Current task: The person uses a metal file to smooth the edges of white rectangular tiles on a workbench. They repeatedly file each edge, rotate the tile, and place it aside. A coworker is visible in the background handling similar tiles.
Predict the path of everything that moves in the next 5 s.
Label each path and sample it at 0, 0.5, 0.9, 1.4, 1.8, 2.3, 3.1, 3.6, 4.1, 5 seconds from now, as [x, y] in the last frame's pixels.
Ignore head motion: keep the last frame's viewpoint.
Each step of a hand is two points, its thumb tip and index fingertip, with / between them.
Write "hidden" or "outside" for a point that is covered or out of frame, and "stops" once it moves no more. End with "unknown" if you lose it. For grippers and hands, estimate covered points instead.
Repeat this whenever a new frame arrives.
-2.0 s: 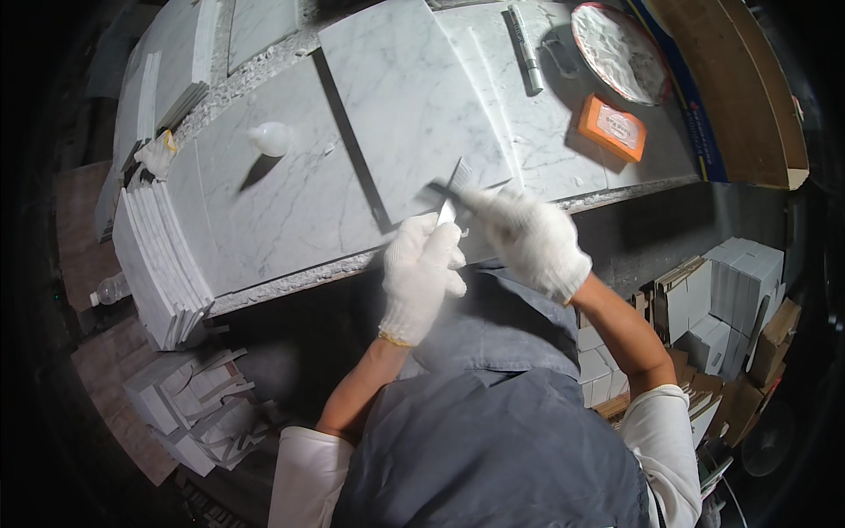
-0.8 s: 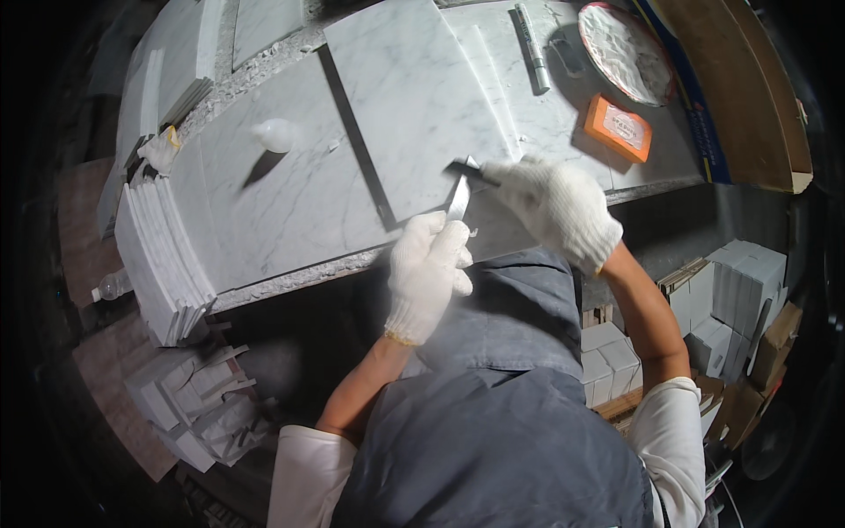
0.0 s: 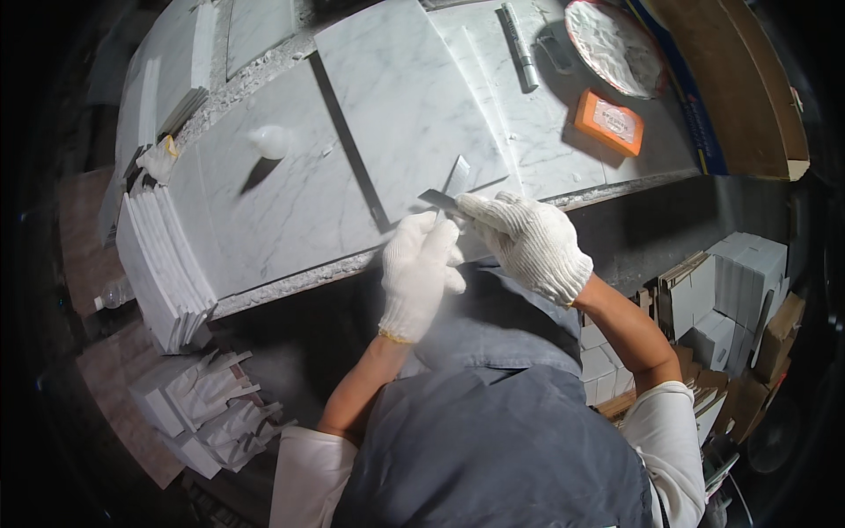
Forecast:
silver metal blade: [453, 185] [453, 186] [453, 186] [463, 189] [445, 192] [440, 177] [433, 157] [429, 149] stops
dark flat metal blade: [441, 201] [443, 198] [483, 161] [472, 177] [471, 185] [502, 153] [480, 152] [484, 153] stops
left hand: [451, 223]/[449, 227] [451, 222]/[448, 225] [442, 216]/[429, 201] [439, 222]/[436, 199] [417, 212]/[415, 191] [432, 184]/[420, 156] [409, 198]/[398, 184] [414, 187]/[413, 173] [410, 188]/[406, 171] [410, 185]/[403, 169]
right hand: [484, 216]/[463, 197] [484, 219]/[465, 196] [516, 198]/[504, 167] [500, 220]/[489, 196] [500, 214]/[492, 181] [515, 185]/[525, 151] [482, 193]/[501, 146] [487, 191]/[508, 149] stops

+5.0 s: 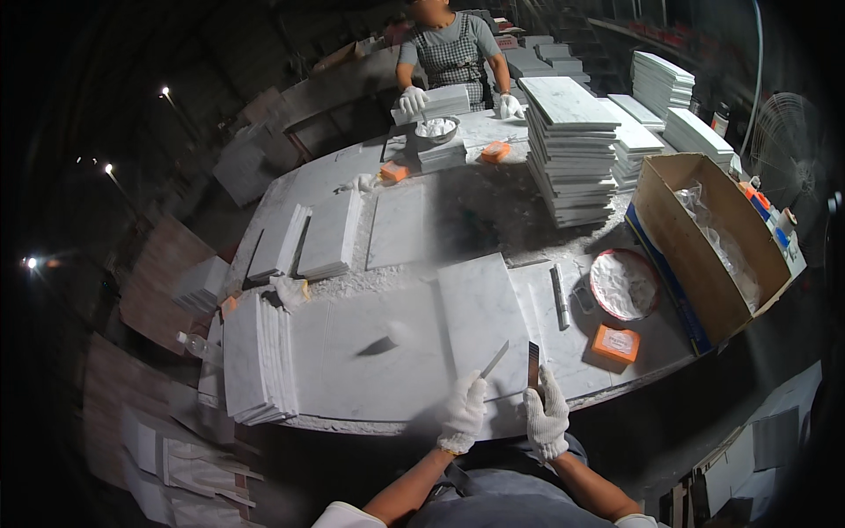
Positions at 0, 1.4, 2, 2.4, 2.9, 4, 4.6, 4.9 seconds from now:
silver metal blade: [494, 360] [492, 358] [492, 358] [492, 358] [491, 357] [491, 355] [507, 315] [556, 363]
dark flat metal blade: [533, 366] [537, 362] [547, 358] [554, 348] [601, 303] [539, 357] [548, 357] [585, 357]
left hand: [480, 383]/[477, 373] [478, 380]/[475, 372] [476, 380]/[476, 374] [477, 380]/[476, 372] [477, 380]/[476, 371] [477, 378]/[474, 370] [491, 336]/[496, 340] [532, 374]/[538, 378]
right hand: [529, 391]/[544, 366] [532, 390]/[545, 366] [545, 385]/[554, 364] [554, 376]/[563, 356] [599, 336]/[610, 314] [541, 387]/[550, 363] [546, 383]/[560, 359] [580, 387]/[596, 363]

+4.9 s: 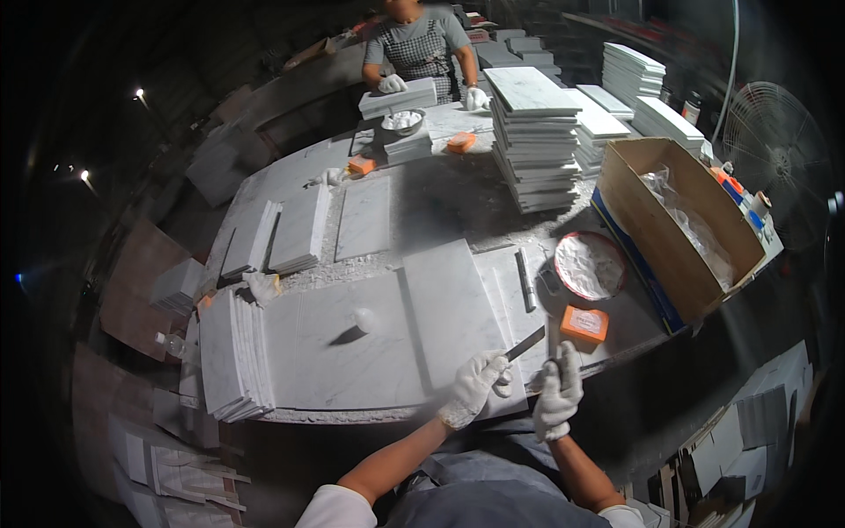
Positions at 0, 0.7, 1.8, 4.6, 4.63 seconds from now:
silver metal blade: [524, 345] [566, 268] [556, 263] stops
dark flat metal blade: [553, 338] [618, 273] stops
left hand: [500, 356]/[507, 360] [545, 255]/[534, 263] [504, 422]/[523, 393] [475, 461]/[450, 407] [482, 452]/[462, 403]
right hand: [550, 368]/[564, 344] [637, 281]/[635, 272] [534, 356]/[534, 335] [402, 380]/[388, 353] [409, 372]/[387, 353]

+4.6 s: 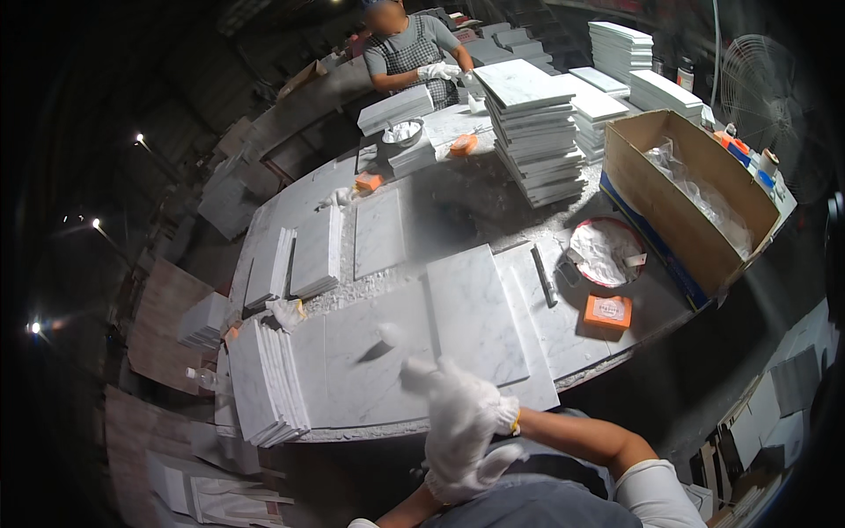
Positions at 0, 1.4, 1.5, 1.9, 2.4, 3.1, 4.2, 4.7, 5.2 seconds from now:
left hand: [513, 454]/[489, 407] [423, 396]/[407, 373] [420, 396]/[405, 372] [425, 396]/[411, 375] [435, 396]/[418, 375] [428, 394]/[415, 373] [434, 393]/[425, 369] [433, 392]/[424, 365] [439, 390]/[431, 366]
right hand: [438, 381]/[413, 365] [473, 373]/[465, 339] [467, 401]/[459, 364] [477, 380]/[459, 347] [470, 424]/[454, 388] [452, 298]/[454, 271] [461, 351]/[461, 317] [463, 429]/[450, 395] [450, 412]/[444, 375]

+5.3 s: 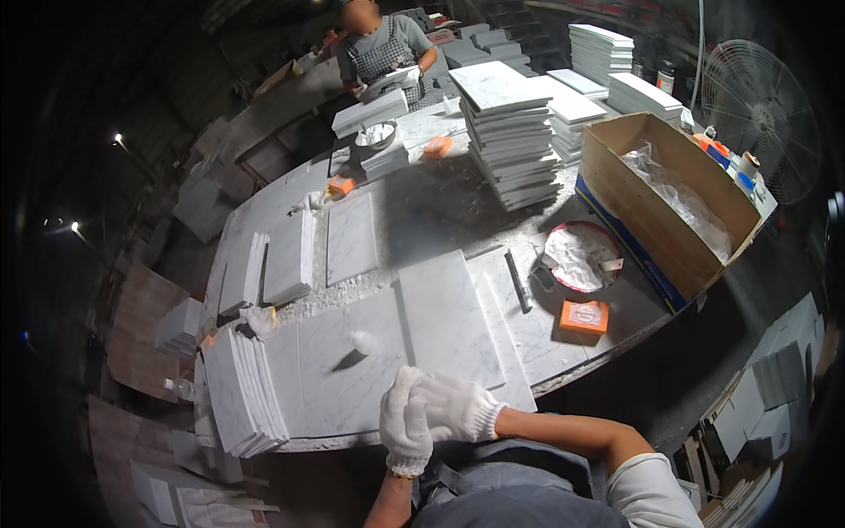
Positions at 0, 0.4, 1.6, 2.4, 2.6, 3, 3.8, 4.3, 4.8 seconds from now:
white marble tile: [449, 323] [449, 323] [449, 323] [449, 323] [451, 326] [449, 324] [447, 322] [444, 323] [417, 328]
left hand: [412, 400]/[403, 373] [412, 402]/[405, 380] [403, 397]/[401, 390] [412, 381]/[407, 370] [419, 372]/[410, 364] [422, 366]/[408, 360] [433, 345]/[431, 349] [431, 348]/[423, 346] [405, 372]/[398, 361]
right hand: [428, 437]/[414, 401] [436, 447]/[426, 439] [490, 425]/[491, 445] [497, 439]/[492, 440] [513, 434]/[506, 430] [511, 396]/[513, 372] [485, 397]/[492, 369] [491, 396]/[497, 366] [480, 380]/[473, 371]

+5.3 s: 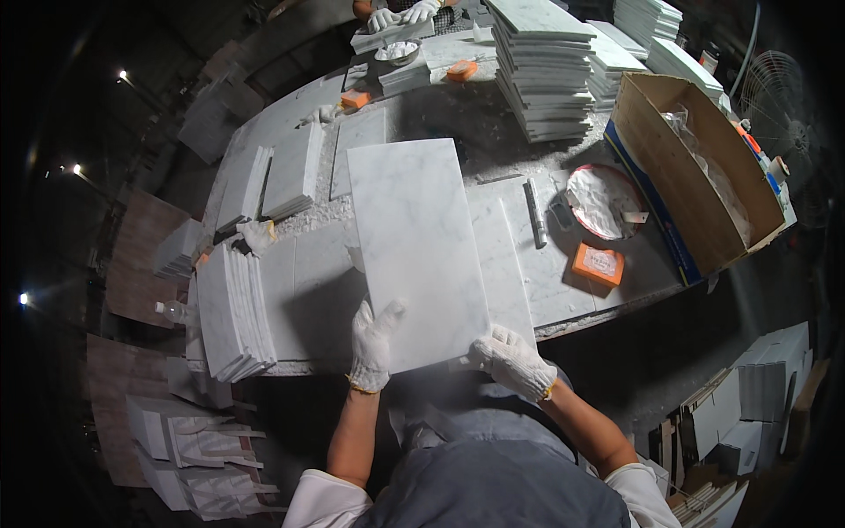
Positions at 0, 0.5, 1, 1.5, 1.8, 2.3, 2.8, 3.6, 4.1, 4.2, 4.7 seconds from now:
white marble tile: [417, 251] [405, 235] [395, 191] [418, 170] [424, 199] [461, 271] [466, 277] [461, 278] stops
left hand: [400, 300]/[393, 289] [381, 279]/[378, 271] [366, 215]/[364, 202] [387, 189]/[383, 179] [392, 226]/[393, 221] [436, 296]/[434, 305] [438, 306]/[439, 308] [439, 308]/[440, 299] stops
right hand: [470, 348]/[473, 357] [482, 363]/[482, 373] [496, 368]/[486, 373] [505, 328]/[495, 322] [502, 307]/[500, 285] [508, 304]/[514, 288] [535, 320]/[535, 306] [503, 344]/[498, 342] stops

